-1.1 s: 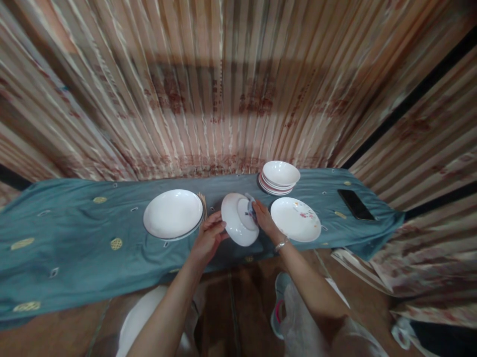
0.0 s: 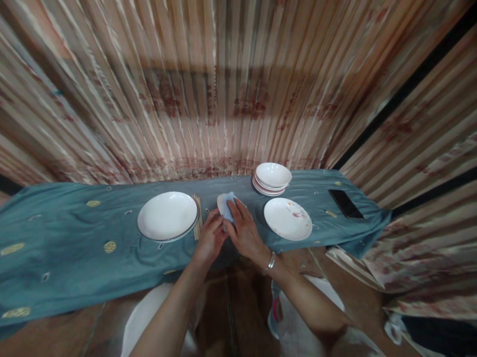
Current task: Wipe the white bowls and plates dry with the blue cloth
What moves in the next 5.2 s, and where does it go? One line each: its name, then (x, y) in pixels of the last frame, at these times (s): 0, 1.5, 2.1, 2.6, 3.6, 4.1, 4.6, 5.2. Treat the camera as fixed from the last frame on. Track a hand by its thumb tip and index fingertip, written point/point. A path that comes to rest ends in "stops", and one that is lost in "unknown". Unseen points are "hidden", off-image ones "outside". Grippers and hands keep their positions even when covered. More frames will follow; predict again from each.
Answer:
white floral plate: (231, 210) (230, 221) (233, 213) (233, 223) (233, 220) (224, 214) (223, 213) (225, 210)
light blue cloth: (229, 205) (241, 213) (228, 221) (225, 199) (240, 207) (241, 213) (239, 224) (224, 217)
left hand: (225, 216)/(222, 211) (221, 219)/(218, 219) (223, 218)/(221, 217) (229, 220)/(229, 218) (223, 217)/(220, 217) (212, 209)/(206, 212) (212, 208)/(207, 210) (219, 213)/(216, 213)
right hand: (225, 222)/(227, 201) (240, 224)/(238, 211) (232, 238)/(226, 218) (228, 214)/(222, 200) (241, 203)/(237, 201) (244, 212)/(238, 209) (241, 231)/(237, 217) (230, 232)/(222, 211)

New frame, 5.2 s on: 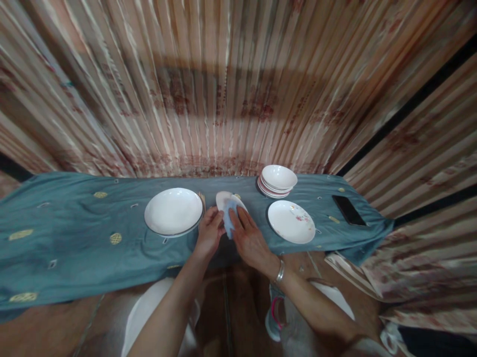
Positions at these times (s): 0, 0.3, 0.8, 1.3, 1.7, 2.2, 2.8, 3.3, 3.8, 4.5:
white floral plate: (231, 208) (235, 208) (241, 214) (250, 219) (251, 220) (234, 216) (232, 214) (226, 210) (244, 202) (235, 208)
light blue cloth: (230, 215) (230, 211) (238, 199) (244, 199) (248, 193) (242, 207) (239, 216) (235, 217) (264, 201) (262, 214)
left hand: (226, 211)/(222, 211) (229, 213)/(230, 212) (240, 218)/(240, 210) (255, 233)/(251, 225) (253, 239)/(249, 233) (230, 220)/(224, 213) (231, 219)/(226, 210) (224, 214)/(217, 211) (233, 213)/(228, 205) (230, 223)/(229, 221)
right hand: (234, 230)/(228, 209) (231, 226)/(227, 205) (238, 210)/(237, 192) (244, 198)/(240, 190) (251, 190)/(250, 196) (241, 203)/(238, 208) (239, 211)/(233, 204) (242, 230)/(235, 210) (263, 210)/(260, 197) (254, 208)/(252, 213)

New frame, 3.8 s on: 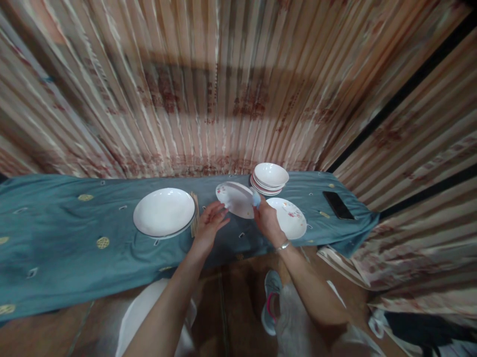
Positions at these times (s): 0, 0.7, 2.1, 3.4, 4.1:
white floral plate: (236, 200) (228, 207) (228, 219) stops
light blue cloth: (256, 199) (255, 212) (226, 209) (237, 235) (229, 206)
left hand: (225, 212)/(221, 204) (222, 222)/(222, 220) (221, 224)/(207, 209) (218, 222)/(210, 207) (224, 223)/(210, 208)
right hand: (256, 209)/(253, 195) (247, 206)/(245, 212) (229, 209)/(227, 202) (238, 237)/(233, 238) (231, 208)/(225, 199)

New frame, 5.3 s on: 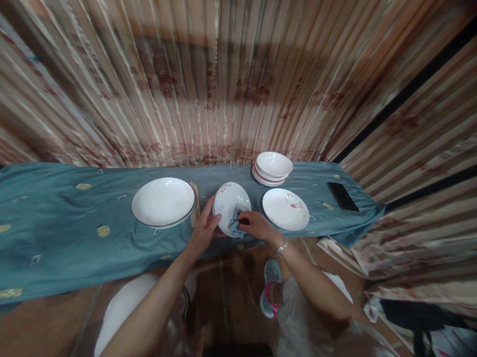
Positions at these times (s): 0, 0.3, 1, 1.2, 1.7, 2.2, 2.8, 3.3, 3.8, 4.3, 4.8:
light blue cloth: (237, 223) (241, 216) (224, 211) (224, 212) (227, 189) (236, 193) (221, 192) (222, 221) (238, 206) (221, 198) (234, 220)
right hand: (240, 226)/(235, 224) (244, 214)/(239, 211) (227, 217)/(220, 214) (223, 219)/(218, 217) (229, 197)/(223, 185) (241, 192)/(236, 184) (225, 200)/(214, 189) (224, 226)/(218, 222) (244, 211)/(236, 197) (221, 212)/(212, 197) (237, 226)/(232, 217)

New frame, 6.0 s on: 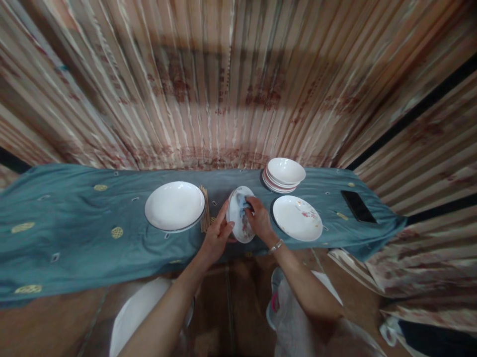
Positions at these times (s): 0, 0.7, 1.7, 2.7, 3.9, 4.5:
light blue cloth: (243, 204) (239, 230) (240, 230) (244, 198) (236, 233) (238, 236)
right hand: (247, 209)/(242, 201) (247, 235)/(238, 230) (249, 236)/(239, 231) (250, 201)/(243, 191) (237, 234)/(231, 230) (240, 245)/(235, 238)

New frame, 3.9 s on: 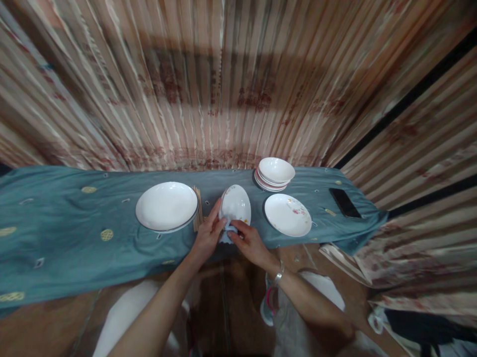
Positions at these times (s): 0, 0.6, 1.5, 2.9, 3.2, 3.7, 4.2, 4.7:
light blue cloth: (228, 231) (230, 234) (229, 205) (229, 218) (232, 207) (244, 219) (231, 219) (231, 204)
left hand: (227, 218)/(220, 201) (225, 217)/(219, 201) (234, 232)/(221, 203) stops
right hand: (229, 232)/(223, 228) (233, 243)/(228, 236) (230, 212)/(224, 200) (238, 227)/(230, 221) (238, 211)/(232, 206) (250, 224)/(243, 221) (237, 231)/(229, 227) (234, 206)/(228, 198)

